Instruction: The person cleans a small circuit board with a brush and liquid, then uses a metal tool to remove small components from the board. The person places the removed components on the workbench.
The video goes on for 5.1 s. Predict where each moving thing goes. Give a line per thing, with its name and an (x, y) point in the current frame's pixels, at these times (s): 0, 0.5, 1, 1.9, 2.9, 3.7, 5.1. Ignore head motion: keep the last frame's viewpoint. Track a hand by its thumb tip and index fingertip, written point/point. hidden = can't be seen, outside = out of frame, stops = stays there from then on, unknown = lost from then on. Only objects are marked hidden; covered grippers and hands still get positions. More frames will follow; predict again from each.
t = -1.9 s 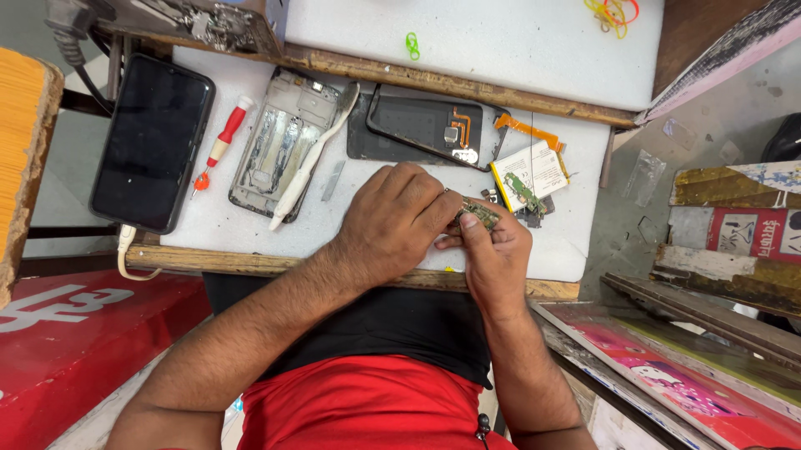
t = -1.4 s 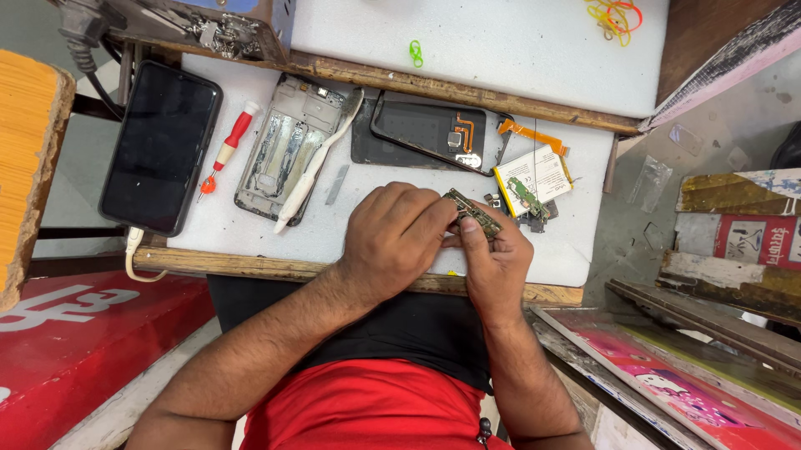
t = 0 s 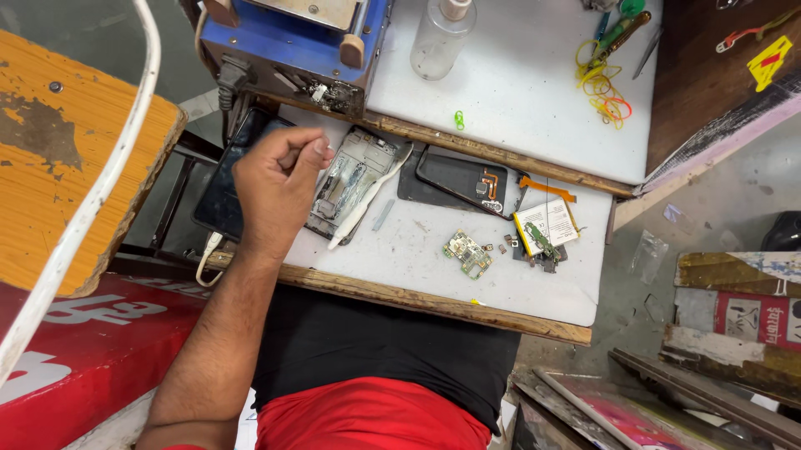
smartphone with pale iridescent back: hidden hidden (613, 253) (262, 223) (270, 199) (279, 166) (278, 164)
red and cream screwdriver: (324, 157) (324, 157) (324, 157) (324, 157) (324, 157) (324, 157) (340, 170)
left hand: (323, 142)/(323, 134) (426, 125)/(425, 121) outside (240, 207)/(302, 170) (212, 183)/(304, 153) (284, 173)/(255, 131) (335, 170)/(330, 162)

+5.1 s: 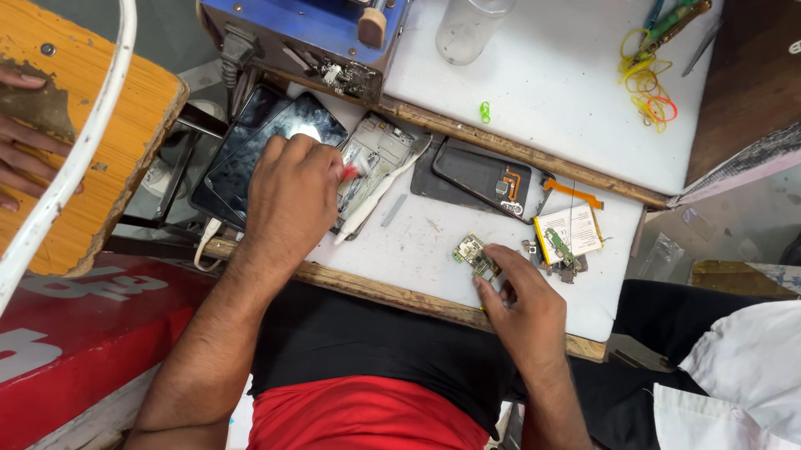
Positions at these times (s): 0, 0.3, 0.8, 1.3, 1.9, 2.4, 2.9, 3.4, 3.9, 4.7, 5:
small green circuit board: (477, 256) (477, 260) (516, 270) (509, 269) (539, 267) (522, 272) (500, 266) (495, 269) (497, 271) (501, 272) (497, 261)
red and cream screwdriver: (343, 175) (337, 188) (326, 211) stops
clear spray bottle: (471, 25) (471, 25) (471, 25) (471, 25) (516, 2) (422, 330) (440, 323) (429, 312) (450, 322) (514, 1) (499, 17)
white toothbrush: (380, 189) (380, 189) (380, 189) (380, 189) (380, 189) (380, 189) (380, 189) (380, 189) (380, 189) (380, 189) (394, 178)
left hand: (339, 169)/(335, 160) (377, 202)/(372, 184) (396, 236)/(384, 218) (357, 202)/(343, 187) (544, 50)/outside (444, 350)/(455, 266) (465, 333)/(469, 270) (455, 320)/(460, 265) (465, 337)/(476, 279) (528, 32)/outside (409, 184)/(404, 136)
right hand: (480, 286)/(493, 251) (476, 281)/(489, 245) (511, 273)/(511, 259) (538, 264)/(513, 234) (561, 263)/(541, 224) (544, 297)/(535, 243) (518, 305)/(526, 234) (517, 312)/(529, 227) (511, 309)/(533, 227) (541, 268)/(521, 232) (535, 269)/(526, 222)

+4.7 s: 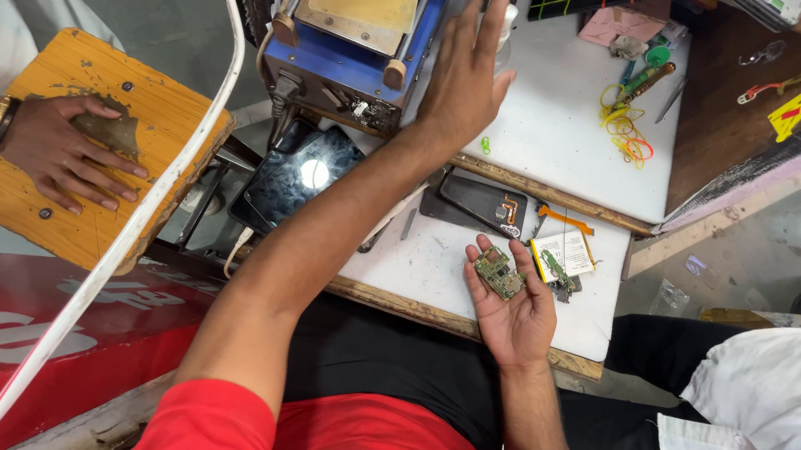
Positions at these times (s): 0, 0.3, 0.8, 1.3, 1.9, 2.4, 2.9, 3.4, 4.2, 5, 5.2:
small green circuit board: (498, 273) (494, 261) (492, 255) (479, 275) (513, 287) (527, 282) (489, 275) (524, 282) (499, 264) (514, 264) (509, 260)
white toothbrush: (398, 210) (406, 185) (422, 203) (490, 248) (465, 285) (489, 296) (467, 280) (481, 300) (473, 304) (474, 308) (479, 289)
left hand: (513, 70)/outside (418, 189)/(414, 149) (406, 233)/(403, 222) (473, 271)/(471, 256) (441, 314)/(461, 274) (461, 321)/(485, 290) (436, 319)/(462, 285) (458, 335)/(483, 294) (449, 335)/(480, 298) (447, 334)/(479, 296) (449, 327)/(480, 290)
right hand: (532, 264)/(514, 235) (526, 264)/(518, 225) (521, 259)/(525, 221) (523, 260)/(492, 220) (545, 259)/(534, 259) (562, 250)/(543, 226) (540, 248)/(505, 218) (558, 247)/(540, 214) (543, 241)/(521, 206) (555, 238)/(527, 213) (552, 239)/(529, 212)

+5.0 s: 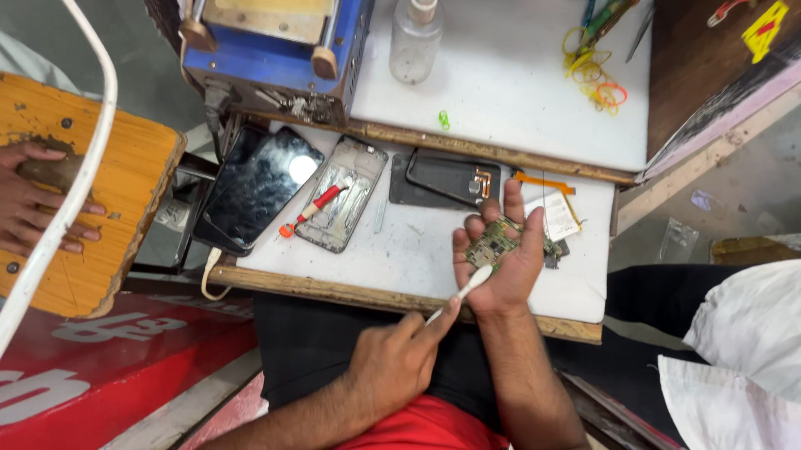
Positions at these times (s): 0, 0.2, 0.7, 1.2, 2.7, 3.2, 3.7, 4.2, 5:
white toothbrush: (454, 299) (456, 279) (457, 254) (463, 276) (471, 260) (455, 267) (460, 254) (466, 255) (456, 263)
left hand: (435, 329)/(459, 285) (436, 321)/(459, 278) (437, 310)/(455, 273) (439, 319)/(463, 273) (450, 312)/(473, 264) (435, 314)/(460, 275) (445, 302)/(465, 256) (448, 301)/(466, 253) (434, 307)/(460, 270)
right hand: (531, 209)/(498, 188) (529, 210)/(499, 187) (529, 216)/(494, 194) (540, 216)/(508, 187) (542, 214)/(517, 178) (547, 213)/(529, 182) (540, 214)/(500, 180) (546, 222)/(483, 181) (553, 211)/(510, 171)

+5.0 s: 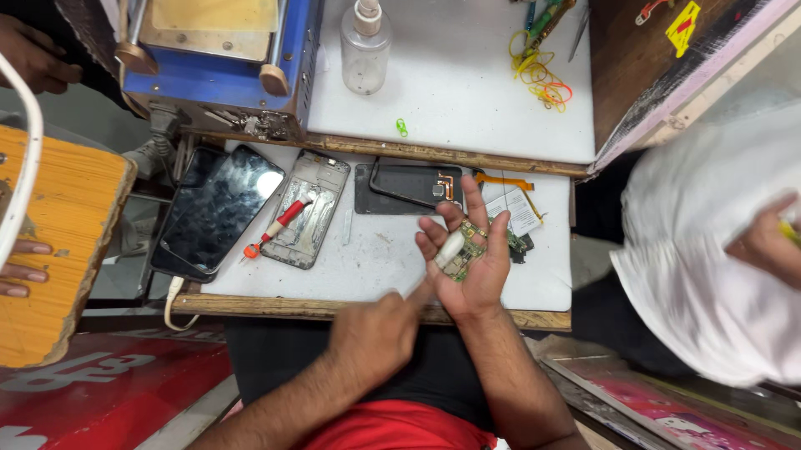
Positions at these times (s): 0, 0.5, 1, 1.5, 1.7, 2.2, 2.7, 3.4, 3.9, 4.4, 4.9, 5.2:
small green circuit board: (462, 251) (466, 245) (463, 252) (484, 245) (479, 252) (491, 259) (462, 249) (453, 252) (472, 258) (479, 254) (474, 246) (476, 261)
white toothbrush: (429, 276) (439, 279) (447, 291) (450, 270) (450, 258) (445, 299) (409, 240) (424, 224) (423, 263) (435, 263) (449, 285) (441, 276)
left hand: (411, 322)/(433, 283) (423, 316)/(441, 280) (427, 319)/(451, 281) (431, 312)/(454, 267) (433, 306)/(455, 264) (433, 322)/(459, 274) (423, 280)/(406, 241) (411, 259)/(417, 210) (402, 305)/(431, 260) (409, 305)/(438, 261) (424, 305)/(468, 267) (415, 306)/(440, 274)
right hand: (516, 218)/(472, 183) (503, 214)/(483, 180) (508, 215)/(475, 182) (527, 216)/(489, 181) (526, 219)/(487, 186) (534, 218)/(502, 183) (523, 231)/(506, 189) (491, 222)/(471, 209) (516, 222)/(492, 210) (532, 225)/(500, 214) (539, 227)/(502, 212) (543, 233)/(499, 212)

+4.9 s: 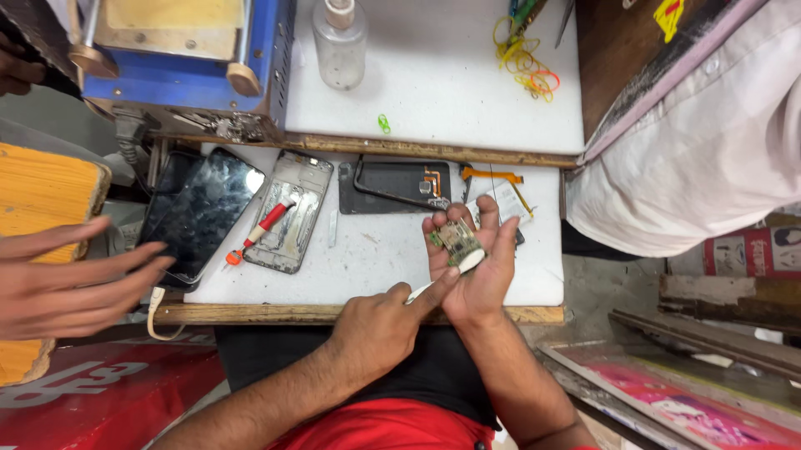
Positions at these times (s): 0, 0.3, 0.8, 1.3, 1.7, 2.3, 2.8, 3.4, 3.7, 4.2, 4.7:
small green circuit board: (457, 243) (460, 258) (457, 250) (443, 252) (430, 263) (447, 238) (467, 244) (472, 241) (476, 234) (473, 237) (422, 261)
white toothbrush: (433, 284) (426, 274) (416, 248) (406, 252) (416, 238) (422, 272) (440, 276) (434, 278) (433, 279) (445, 263) (383, 244)
left hand: (408, 306)/(451, 264) (401, 306)/(425, 271) (402, 291)/(428, 245) (419, 289)/(413, 267) (406, 274)/(410, 259) (404, 312)/(427, 267) (427, 308)/(445, 257) (424, 309)/(445, 266) (421, 313)/(446, 264) (420, 304)/(453, 261) (402, 270)/(401, 270)
right hand: (522, 220)/(484, 206) (526, 226)/(480, 206) (524, 226)/(479, 206) (509, 242)/(481, 216) (487, 232)/(434, 203) (480, 224)/(469, 205) (491, 222)/(486, 199) (518, 209)/(475, 198) (524, 207)/(477, 196) (525, 210)/(482, 200) (476, 240)/(455, 209)

